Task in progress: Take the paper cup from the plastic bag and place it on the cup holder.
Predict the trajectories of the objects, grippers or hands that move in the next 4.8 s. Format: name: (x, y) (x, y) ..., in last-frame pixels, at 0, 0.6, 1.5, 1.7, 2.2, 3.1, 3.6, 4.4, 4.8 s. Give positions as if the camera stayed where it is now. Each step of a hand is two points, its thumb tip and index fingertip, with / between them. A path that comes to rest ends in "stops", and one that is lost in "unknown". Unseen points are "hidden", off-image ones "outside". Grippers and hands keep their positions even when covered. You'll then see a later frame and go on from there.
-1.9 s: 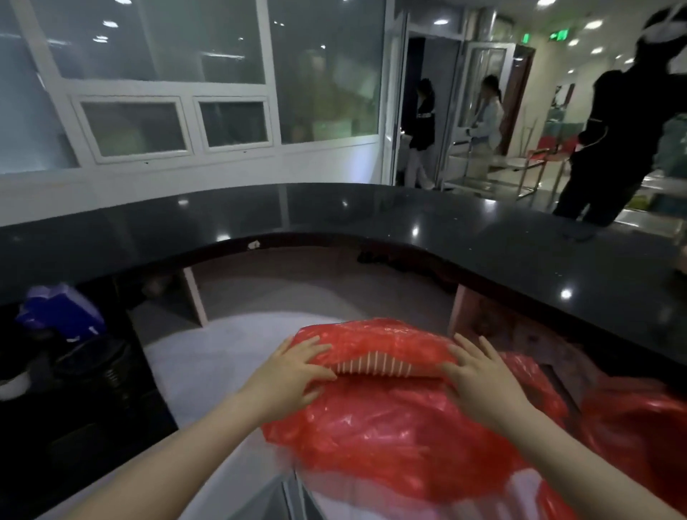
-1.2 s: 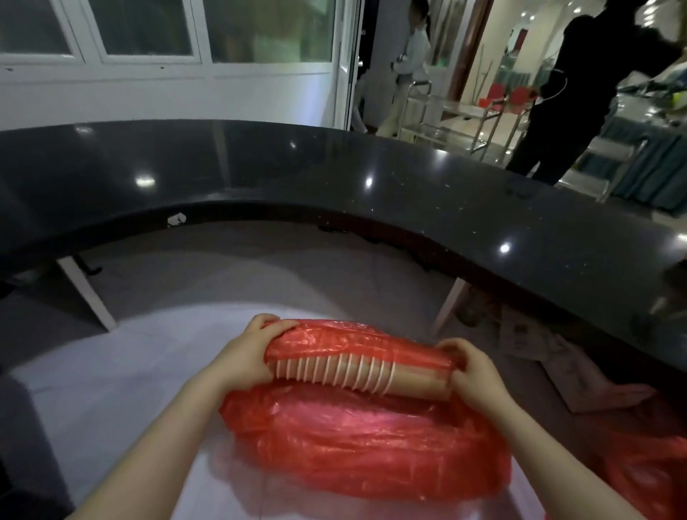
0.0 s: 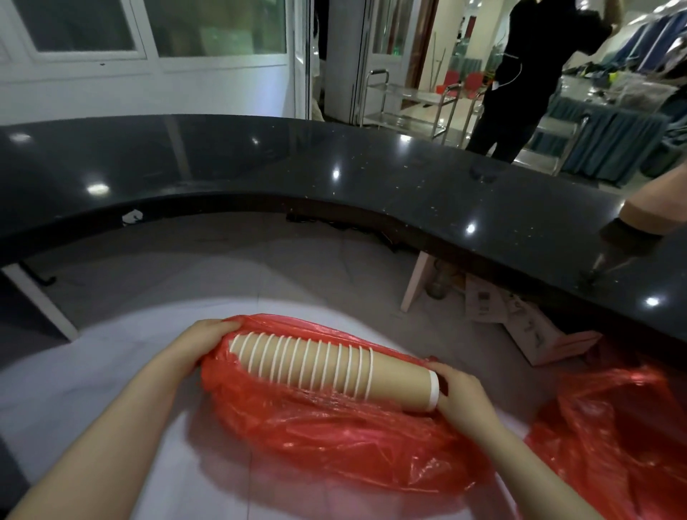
red plastic bag: (349, 423) (341, 472) (367, 494) stops
stack of brown paper cups: (335, 369) (331, 400) (331, 397) (333, 398) (335, 348) (358, 315) (303, 306) hidden hidden
left hand: (242, 323)/(245, 328) (222, 361)/(220, 325) (238, 413)/(213, 380) (237, 424)/(212, 377) (224, 382)/(214, 326) (240, 352)/(238, 316) (116, 412)/(97, 361) unknown
right hand: (428, 394)/(418, 365) (447, 371)/(446, 370) (437, 409)/(443, 419) (440, 409)/(444, 420) (451, 344)/(451, 358) (484, 292)/(480, 267) (409, 353)/(418, 248) unknown

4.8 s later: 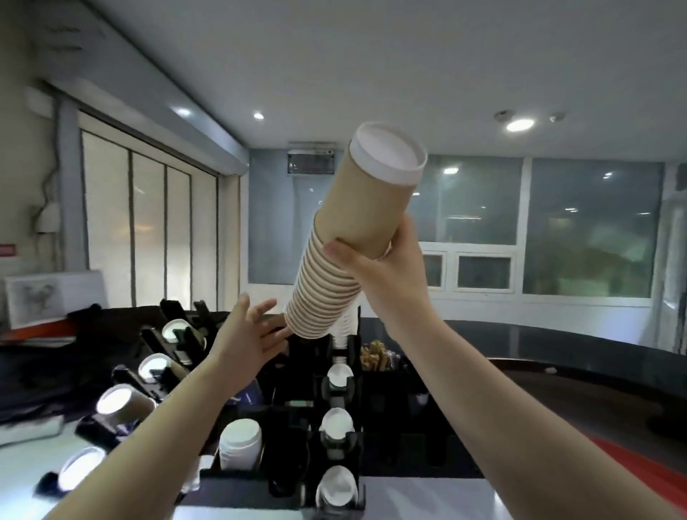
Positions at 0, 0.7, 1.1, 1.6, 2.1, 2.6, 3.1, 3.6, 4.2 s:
stack of brown paper cups: (349, 236) (169, 245) (142, 258) (168, 270) (167, 291) (169, 293) (170, 289) (151, 265) (127, 305)
left hand: (247, 292)/(281, 301) (139, 284)/(159, 292) (134, 292)/(149, 308) (156, 311)/(164, 324) (152, 321)/(161, 316) (153, 329)/(160, 307) (149, 328)/(157, 299) (149, 333)/(154, 299) (113, 348)/(115, 313)
right hand: (324, 251)/(368, 205) (149, 259)/(184, 228) (123, 267)/(152, 237) (129, 272)/(159, 250) (131, 303)/(165, 275) (135, 314)/(172, 293) (142, 315)/(177, 290) (118, 295)/(155, 269) (104, 338)/(123, 303)

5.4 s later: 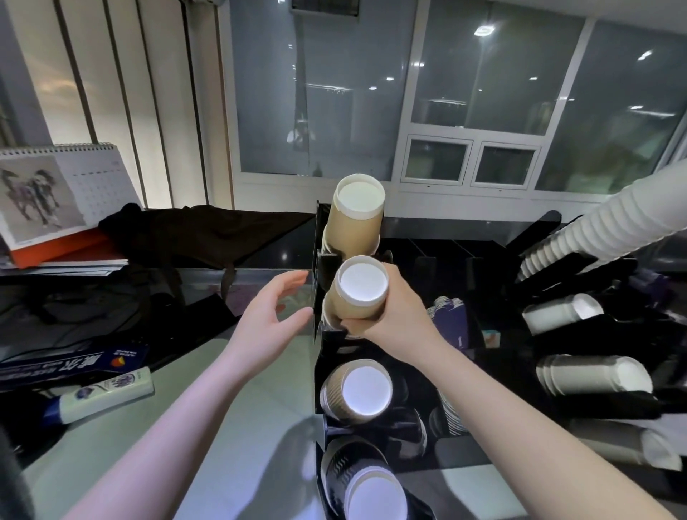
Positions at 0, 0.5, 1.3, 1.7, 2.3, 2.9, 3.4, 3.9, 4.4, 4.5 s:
short stack of brown paper cups: (355, 214) (355, 214) (356, 217) (355, 216) (356, 216) (376, 184) (361, 286) (362, 294) (348, 283) (348, 283)
left hand: (308, 308)/(310, 271) (315, 285)/(306, 246) (352, 262)/(326, 215) (350, 260)/(333, 218) (348, 261)/(342, 228) (351, 252)/(365, 199) (350, 323)/(344, 259) (363, 309)/(344, 245) (470, 275)/(480, 211) (504, 288)/(518, 219)
right hand: (341, 324)/(360, 268) (377, 243)/(386, 228) (341, 253)/(359, 203) (341, 255)/(362, 203) (340, 253)/(359, 204) (360, 235)/(395, 152) (346, 325)/(361, 262) (370, 314)/(381, 259) (533, 289)/(519, 261) (585, 295)/(573, 267)

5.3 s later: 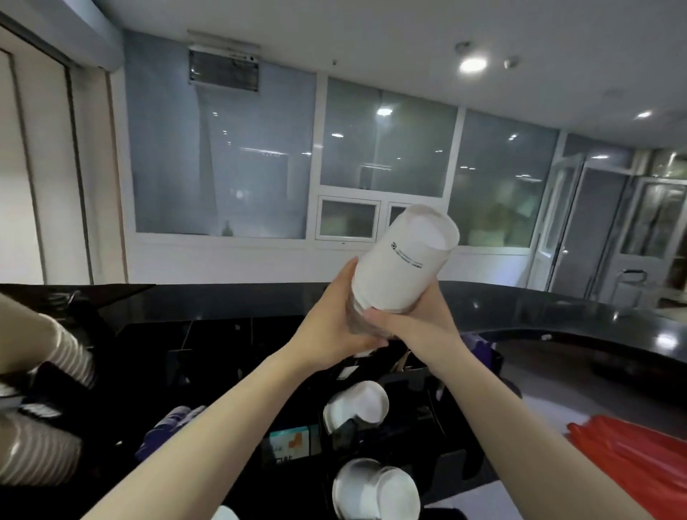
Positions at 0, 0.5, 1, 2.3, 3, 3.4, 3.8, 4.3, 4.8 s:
stack of white paper cups: (400, 263) (413, 257) (502, 282) (371, 392) stops
stack of white paper cups: hidden hidden (377, 291) (376, 297) (383, 294) (383, 295) (389, 287) (433, 287) (478, 457)
left hand: (387, 341)/(370, 262) (395, 330)/(362, 262) (367, 331)/(362, 297) (318, 387)/(327, 371) (363, 362)/(345, 303) (362, 361)/(347, 304) (366, 356)/(346, 290) (381, 338)/(366, 289) (379, 467)/(375, 424)
right hand: (362, 318)/(397, 266) (370, 297)/(412, 257) (435, 341)/(468, 287) (364, 416)/(389, 366) (359, 337)/(371, 300) (358, 335)/(370, 306) (360, 325)/(376, 297) (390, 337)/(399, 295) (483, 476)/(518, 402)

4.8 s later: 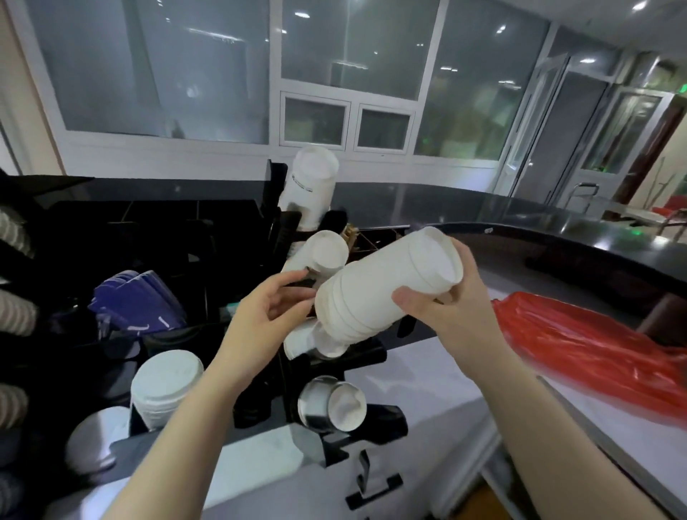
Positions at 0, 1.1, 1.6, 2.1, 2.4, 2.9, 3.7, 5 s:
stack of white paper cups: (386, 285) (329, 331) stops
short stack of white paper cups: (310, 182) (310, 182) (306, 181) (307, 184) (311, 180) (314, 149) (402, 346) (342, 412)
left hand: (309, 305)/(308, 274) (260, 284)/(270, 263) (292, 230)/(281, 194) (299, 237)/(295, 205) (300, 236)/(291, 190) (299, 218)/(298, 168) (312, 346)/(322, 335) (257, 337)/(266, 321)
right hand: (389, 298)/(424, 240) (347, 270)/(347, 262) (300, 210)/(319, 190) (296, 212)/(302, 201) (298, 206)/(304, 192) (294, 177)/(315, 157) (430, 338)/(437, 295) (363, 316)/(357, 304)

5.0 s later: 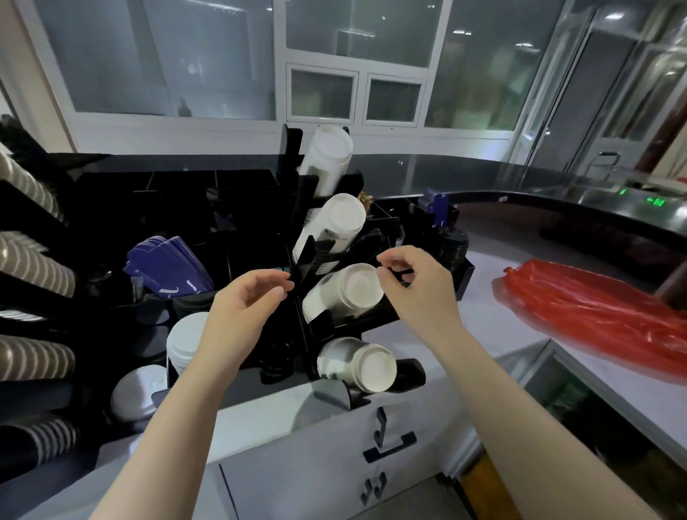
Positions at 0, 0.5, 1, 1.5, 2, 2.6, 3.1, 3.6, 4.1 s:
white paper cup: (326, 158) (326, 158) (318, 153) (325, 155) (329, 123) (395, 226) (434, 346) (379, 360) (370, 360)
left hand: (282, 290)/(290, 275) (292, 203)/(276, 171) (307, 195)/(285, 151) (307, 189)/(290, 158) (306, 171)/(291, 159) (363, 266)/(371, 239) (388, 396)/(353, 290) (380, 403)/(339, 298) (387, 391)/(342, 298)
right hand: (381, 271)/(375, 259) (343, 170)/(359, 144) (311, 169)/(323, 130) (317, 174)/(330, 133) (322, 133)/(348, 91) (415, 239)/(428, 181) (457, 348)/(462, 302) (378, 382)/(384, 329) (359, 388)/(370, 325)

